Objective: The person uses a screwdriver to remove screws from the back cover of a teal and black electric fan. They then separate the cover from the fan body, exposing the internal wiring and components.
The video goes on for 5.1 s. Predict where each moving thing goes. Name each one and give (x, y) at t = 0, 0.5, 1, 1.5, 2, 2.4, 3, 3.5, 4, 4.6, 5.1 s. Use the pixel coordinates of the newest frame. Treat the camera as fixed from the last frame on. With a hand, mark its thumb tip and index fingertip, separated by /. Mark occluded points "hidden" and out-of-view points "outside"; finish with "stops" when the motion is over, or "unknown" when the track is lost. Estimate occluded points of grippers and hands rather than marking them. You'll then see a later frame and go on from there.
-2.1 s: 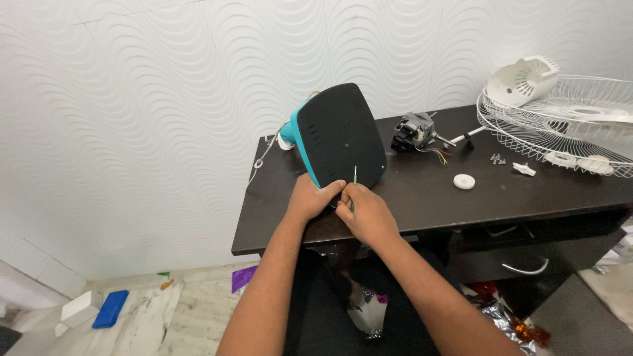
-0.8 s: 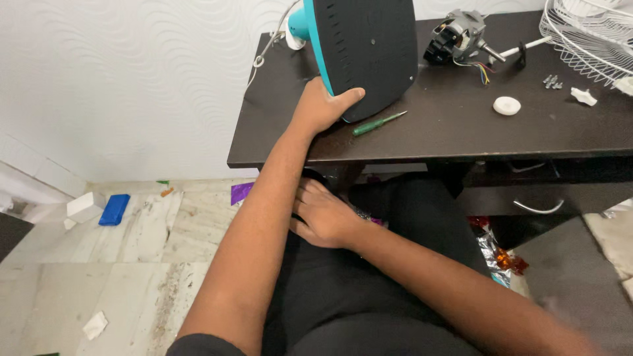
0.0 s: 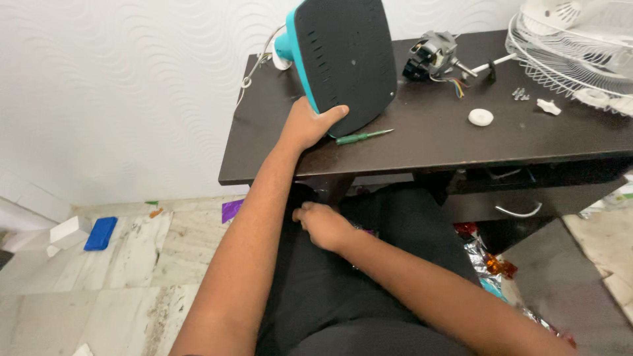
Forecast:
teal and black fan base: (344, 61) (343, 57) (344, 57) (345, 56) (346, 51) (347, 56) (348, 55) (348, 55) (349, 54) (343, 56) (323, 47)
small silver screw: hidden (395, 185) (516, 111) (523, 110) (523, 110) (518, 104) hidden hidden hidden hidden hidden
left hand: (344, 110)/(336, 102) (343, 110)/(335, 99) (345, 110)/(335, 100) (345, 110)/(338, 100) (345, 108)/(337, 100) (346, 110)/(337, 101) (346, 109)/(337, 103) (346, 110)/(339, 103) (347, 109)/(338, 102) (335, 99)/(325, 88) (296, 71)/(277, 71)
right hand: (312, 225)/(299, 221) (402, 184)/(401, 183) (519, 111)/(525, 106) (518, 121)/(543, 102) (502, 146)/(511, 124) (493, 130)/(504, 109) (499, 116)/(505, 101) (498, 116)/(506, 98) (497, 115)/(505, 97) (508, 108)/(511, 107) (511, 106)/(512, 109)

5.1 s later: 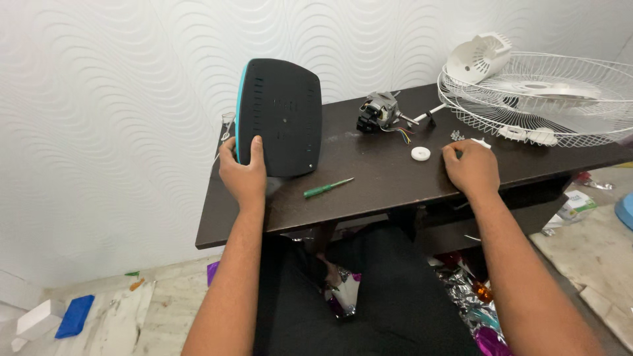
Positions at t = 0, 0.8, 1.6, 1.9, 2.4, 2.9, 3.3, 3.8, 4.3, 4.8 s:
teal and black fan base: (280, 118) (286, 118) (289, 131) (293, 129) stops
green screwdriver: (326, 188) (326, 188) (319, 198) (310, 192) (316, 189) (315, 188) (314, 189) (313, 191) (302, 190) (313, 193)
small silver screw: (311, 165) (311, 165) (311, 165) (311, 165) (311, 165) (313, 183) (311, 185) (288, 186) stops
left hand: (258, 139)/(242, 140) (283, 157)/(272, 159) (286, 163)/(281, 154) (287, 168)/(283, 157) (285, 170)/(283, 159) stops
right hand: (447, 148)/(449, 150) (452, 149)/(453, 147) (305, 201)/(316, 196) (313, 190)/(307, 191) (321, 185)/(314, 190) (323, 185)/(314, 190) (321, 183)/(313, 186) (310, 187)/(309, 192) (307, 196)/(305, 190) (311, 193)/(308, 190)

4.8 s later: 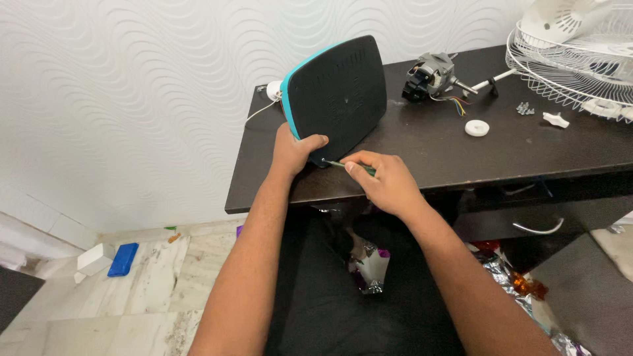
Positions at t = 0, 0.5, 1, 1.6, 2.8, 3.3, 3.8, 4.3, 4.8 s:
green screwdriver: (349, 166) (349, 164) (347, 164) (331, 160) (350, 163) stops

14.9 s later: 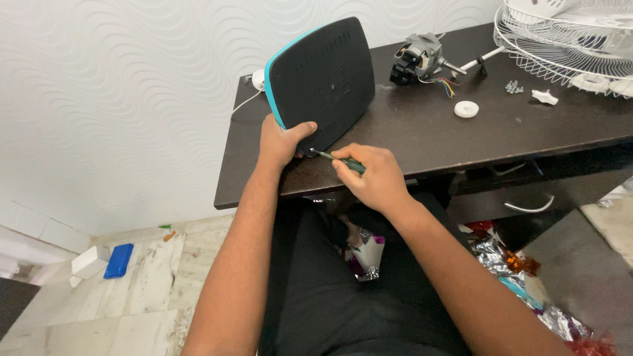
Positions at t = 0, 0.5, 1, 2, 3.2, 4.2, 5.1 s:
green screwdriver: (340, 160) (341, 160) (342, 159) (349, 149) (358, 134) (369, 132) (369, 133)
right hand: (335, 162)/(336, 155) (336, 161)/(337, 157) (337, 160)/(336, 153) (350, 152)/(345, 139) (327, 159)/(338, 148) (314, 154)/(321, 147) (317, 156)/(322, 147)

